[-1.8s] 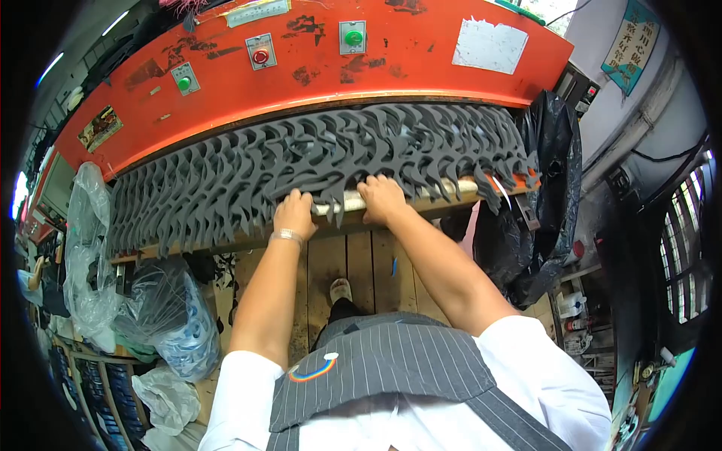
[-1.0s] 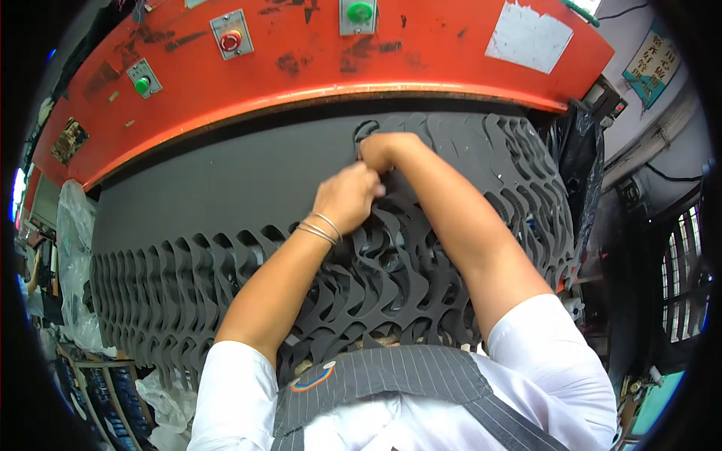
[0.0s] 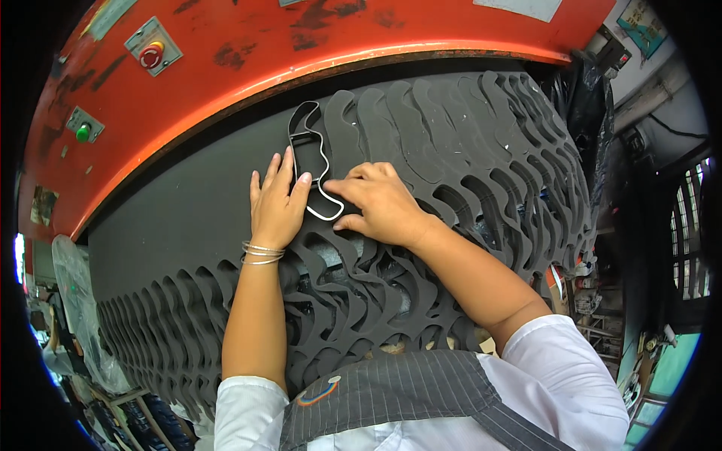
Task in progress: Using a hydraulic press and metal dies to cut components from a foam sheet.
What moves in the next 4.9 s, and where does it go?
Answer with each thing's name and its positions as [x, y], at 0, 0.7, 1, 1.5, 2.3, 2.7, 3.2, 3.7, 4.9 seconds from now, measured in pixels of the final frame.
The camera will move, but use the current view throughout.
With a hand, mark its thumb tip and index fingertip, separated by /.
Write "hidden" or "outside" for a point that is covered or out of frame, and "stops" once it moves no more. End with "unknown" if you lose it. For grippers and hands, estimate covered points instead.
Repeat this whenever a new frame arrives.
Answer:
curved metal cutting die: [312, 160] [355, 155] [355, 155] [355, 155] [355, 155] [355, 155] [350, 188] [352, 147] [310, 203]
dark grey foam sheet: [344, 231] [344, 231] [344, 231] [319, 269] [293, 199] [317, 234] [332, 262] stops
sliding press table with cutting board: [406, 342] [406, 342] [406, 342] [393, 342] [335, 265] [367, 328] [418, 384] stops
left hand: [306, 178]/[287, 152] [203, 152]/[216, 148] [107, 206]/[120, 223] [350, 366]/[338, 349] [329, 263]/[309, 248] [322, 340]/[304, 326] [374, 237]/[368, 230] [342, 195]/[338, 186] [167, 200]/[182, 201]
right hand: [340, 229]/[329, 186] [378, 148]/[393, 108] [405, 82]/[428, 86] [435, 337]/[437, 310] [403, 234]/[396, 208] [412, 312]/[408, 292] [362, 212]/[357, 193] [359, 162]/[360, 166] [389, 154]/[399, 120]

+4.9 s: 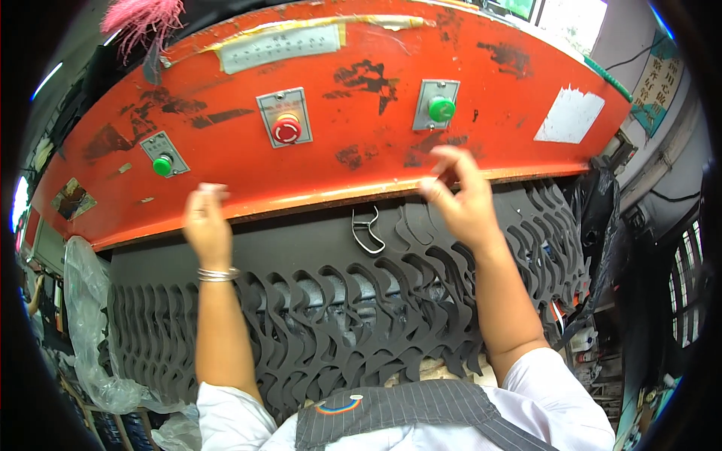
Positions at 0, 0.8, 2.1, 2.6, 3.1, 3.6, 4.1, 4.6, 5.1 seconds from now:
curved metal cutting die: [365, 221] [365, 221] [365, 221] [368, 216] [371, 168] [330, 213] [331, 221] [346, 225] hidden
dark grey foam sheet: [344, 282] [338, 276] [338, 254] [342, 277] stops
sliding press table with cutting board: [417, 370] [385, 365] [377, 346] [442, 387] stops
left hand: [208, 187]/[222, 190] [355, 378]/[350, 364] [343, 340]/[334, 327] [379, 257]/[373, 252] [346, 228]/[340, 218] [317, 243]/[308, 220] [317, 258]/[311, 233] [180, 186]/[191, 184] [269, 413]/[272, 416]
right hand: [421, 184]/[432, 157] [415, 369]/[425, 347] [418, 315]/[415, 307] [371, 237]/[369, 222] [374, 186]/[368, 189] [341, 291]/[346, 236] [345, 298]/[340, 259] [465, 126]/[480, 106] [411, 292]/[417, 291]

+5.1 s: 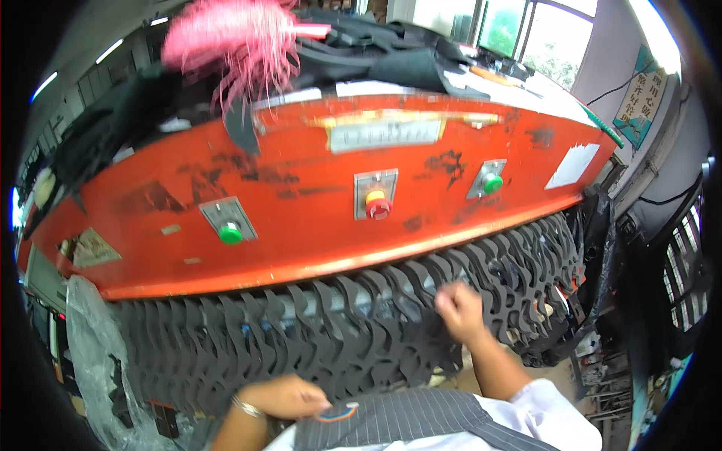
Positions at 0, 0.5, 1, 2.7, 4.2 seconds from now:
curved metal cutting die: hidden hidden hidden [358, 212] [365, 243]
dark grey foam sheet: [350, 316] [358, 312] [349, 271] [360, 295] [360, 295]
sliding press table with cutting board: [434, 378] [389, 379] [363, 344] [447, 385] [447, 385]
left hand: [320, 408]/[321, 410] [344, 394]/[336, 380] [340, 361]/[320, 344] [320, 217]/[318, 216] [233, 193]/[233, 203]
right hand: [438, 300]/[442, 299] [405, 378]/[409, 364] [388, 345]/[392, 320] [354, 229]/[355, 229] [516, 120]/[542, 103]

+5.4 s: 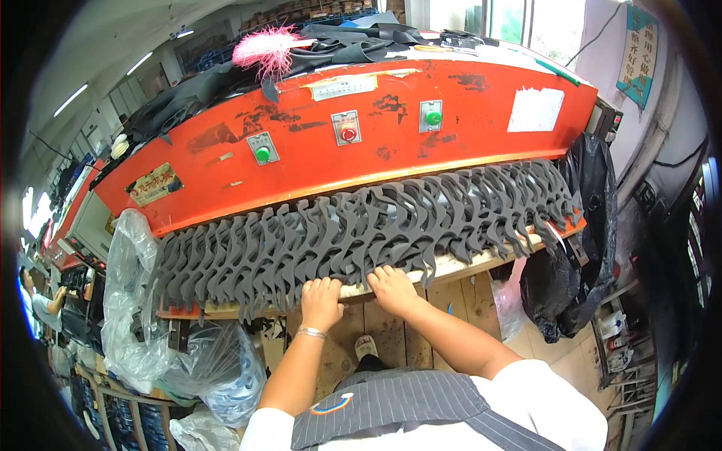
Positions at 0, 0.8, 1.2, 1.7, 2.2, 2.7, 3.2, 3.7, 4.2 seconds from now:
curved metal cutting die: [344, 170] [344, 170] [352, 164] [373, 153] [334, 175] [335, 182] [340, 196] stops
dark grey foam sheet: [361, 225] [363, 222] [361, 227] [361, 227] [361, 227] [361, 227] [361, 227] [361, 227] [338, 257]
sliding press table with cutting board: [355, 291] [363, 295] [418, 291] [418, 291] [418, 291] [418, 291] [418, 291] [418, 291] [370, 323]
left hand: [341, 305]/[337, 289] [355, 309]/[339, 297] [362, 201]/[356, 198] [362, 207]/[353, 194] [317, 175]/[317, 173] [327, 189]/[322, 177] [313, 176]/[312, 171] [276, 163]/[271, 180] [334, 335]/[341, 327]
right hand: [377, 298]/[374, 280] [384, 296]/[384, 286] [351, 181]/[353, 176] [373, 150]/[370, 153] [329, 190]/[332, 182] [340, 212]/[339, 192] [342, 182]/[346, 160] [452, 101]/[480, 88] [366, 328]/[380, 312]

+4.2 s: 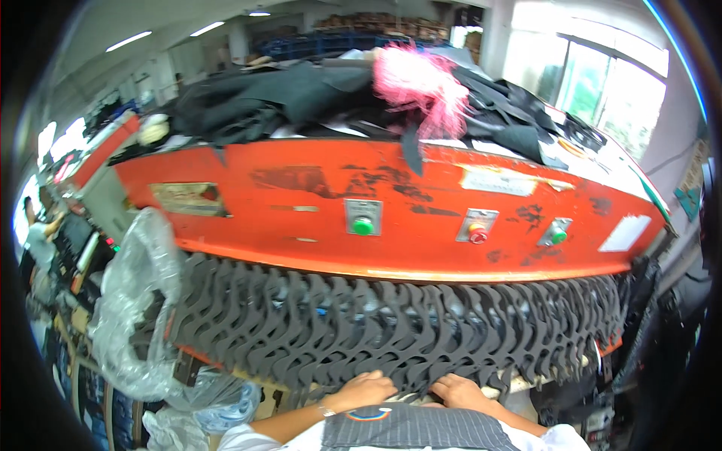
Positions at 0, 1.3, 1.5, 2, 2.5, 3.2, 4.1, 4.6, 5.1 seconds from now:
curved metal cutting die: [412, 259] [412, 259] [420, 266] [467, 244] [402, 252] [402, 255] hidden hidden hidden
dark grey foam sheet: [395, 318] [416, 313] [421, 297] [421, 297] [421, 297] [421, 297] [421, 297] [371, 336] [380, 324]
sliding press table with cutting board: [417, 395] [422, 408] [436, 392] [436, 392] [436, 392] [436, 392] [436, 392] [367, 407] [363, 405]
left hand: [385, 401]/[392, 394] [402, 407]/[386, 397] [421, 296]/[418, 287] [421, 294]/[418, 277] [395, 261]/[390, 245] [398, 258]/[390, 242] [360, 426]/[339, 425] [338, 425]/[336, 412] [329, 408]/[331, 397]
right hand: [422, 408]/[435, 395] [429, 384]/[426, 378] [421, 281]/[421, 271] [460, 239]/[455, 244] [404, 285]/[415, 254] [401, 291]/[405, 266] [465, 314]/[469, 303] [399, 436]/[407, 414] [385, 424]/[397, 400]

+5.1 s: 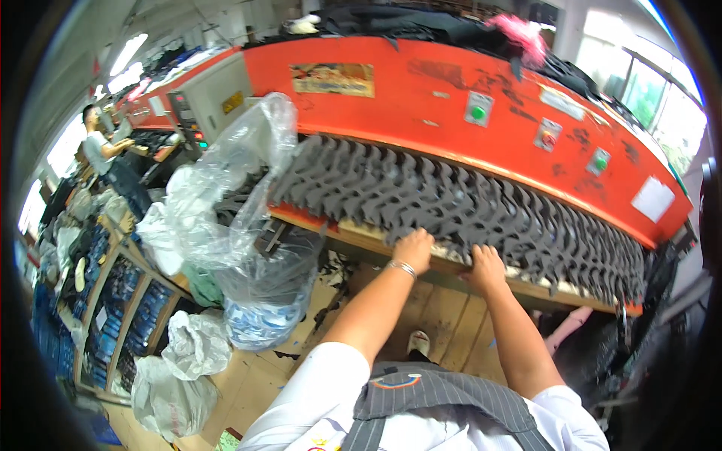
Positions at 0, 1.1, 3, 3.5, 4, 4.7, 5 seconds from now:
dark grey foam sheet: [463, 203] [463, 218] [463, 218] [463, 218] [444, 205] [430, 187] [429, 189]
sliding press table with cutting board: [449, 257] hidden [513, 198] [513, 198] [432, 253] [425, 251] [451, 262]
left hand: [423, 256]/[427, 246] [495, 161]/[491, 157] [481, 87]/[477, 92] unknown
right hand: [462, 279]/[475, 255] [485, 164]/[488, 167] [592, 123]/[610, 128] [505, 218]/[508, 203] [459, 279]/[470, 256] [461, 279]/[480, 252] [469, 277]/[477, 261]

